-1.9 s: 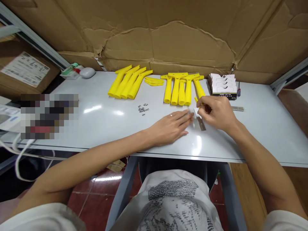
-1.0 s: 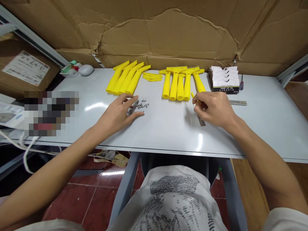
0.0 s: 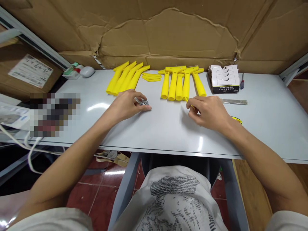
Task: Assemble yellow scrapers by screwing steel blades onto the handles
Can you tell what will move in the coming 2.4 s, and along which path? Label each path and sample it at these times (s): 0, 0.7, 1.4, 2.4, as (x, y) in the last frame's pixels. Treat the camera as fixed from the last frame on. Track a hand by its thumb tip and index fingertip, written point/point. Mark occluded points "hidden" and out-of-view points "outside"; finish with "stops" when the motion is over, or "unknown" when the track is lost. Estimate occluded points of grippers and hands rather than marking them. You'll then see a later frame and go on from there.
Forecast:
flat yellow clamp plate: hidden (181, 101) (134, 70) (151, 86)
left hand: (151, 107)/(145, 102) (180, 98)/(178, 99) (143, 72)/(135, 68) (148, 85)/(150, 87)
right hand: (191, 110)/(189, 110) (185, 106)/(185, 94) (187, 110)/(182, 111) (191, 105)/(186, 107)

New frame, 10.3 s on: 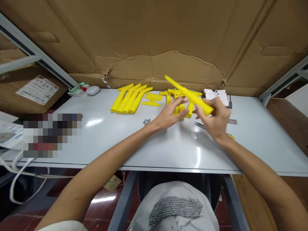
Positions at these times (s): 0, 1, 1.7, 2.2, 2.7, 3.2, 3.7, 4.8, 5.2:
yellow scraper with blade: hidden (172, 97) (174, 97) (174, 97) (176, 98) (176, 99) (174, 96) (176, 108) (182, 130)
green and yellow screwdriver: (230, 136) (230, 136) (230, 136) (230, 136) (230, 136) (230, 136) (230, 136) (223, 122) (219, 115)
black and white blade box: (216, 96) (216, 96) (216, 96) (213, 98) (209, 99) (206, 101) (200, 101) stops
left hand: (191, 111)/(190, 101) (176, 103)/(177, 103) (178, 104)/(180, 101) (178, 104)/(179, 102) (179, 105)/(181, 103) (179, 105)/(182, 101) (177, 103)/(179, 100) (165, 111)/(168, 105) (171, 125)/(174, 123)

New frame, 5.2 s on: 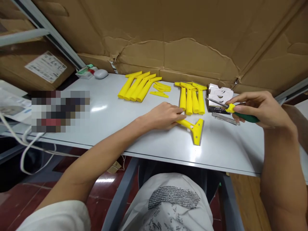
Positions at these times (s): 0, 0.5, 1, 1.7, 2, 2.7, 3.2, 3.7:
green and yellow screwdriver: (236, 111) (220, 105) (219, 107) (219, 108) (219, 108) (219, 107) (214, 107) (214, 106)
left hand: (178, 118)/(181, 117) (178, 124)/(180, 120) (181, 127)/(180, 121) stops
right hand: (230, 110)/(227, 105) (217, 99)/(222, 94) (217, 102)/(217, 99) (219, 103)/(219, 101) (219, 103)/(219, 101) (212, 102)/(219, 98) (203, 109)/(212, 94) (210, 108)/(212, 95)

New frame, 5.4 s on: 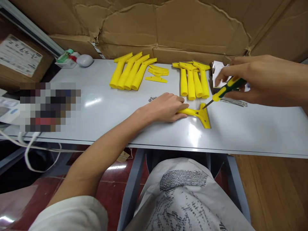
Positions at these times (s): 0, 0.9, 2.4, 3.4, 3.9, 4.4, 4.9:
green and yellow screwdriver: (224, 90) hidden (244, 110) (239, 115) stops

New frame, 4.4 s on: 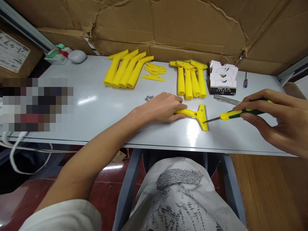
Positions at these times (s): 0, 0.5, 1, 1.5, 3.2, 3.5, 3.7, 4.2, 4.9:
green and yellow screwdriver: (235, 114) (234, 114) (234, 114) (225, 110) (226, 105) (227, 103) (228, 107) (228, 104) (233, 102)
right hand: (243, 112)/(238, 111) (245, 113)/(238, 111) (238, 111)/(235, 106) (236, 112)/(222, 116) (219, 101)/(228, 97) (228, 98)/(222, 95) (228, 100)/(228, 96) (224, 107)/(225, 97) (250, 102)/(236, 102)

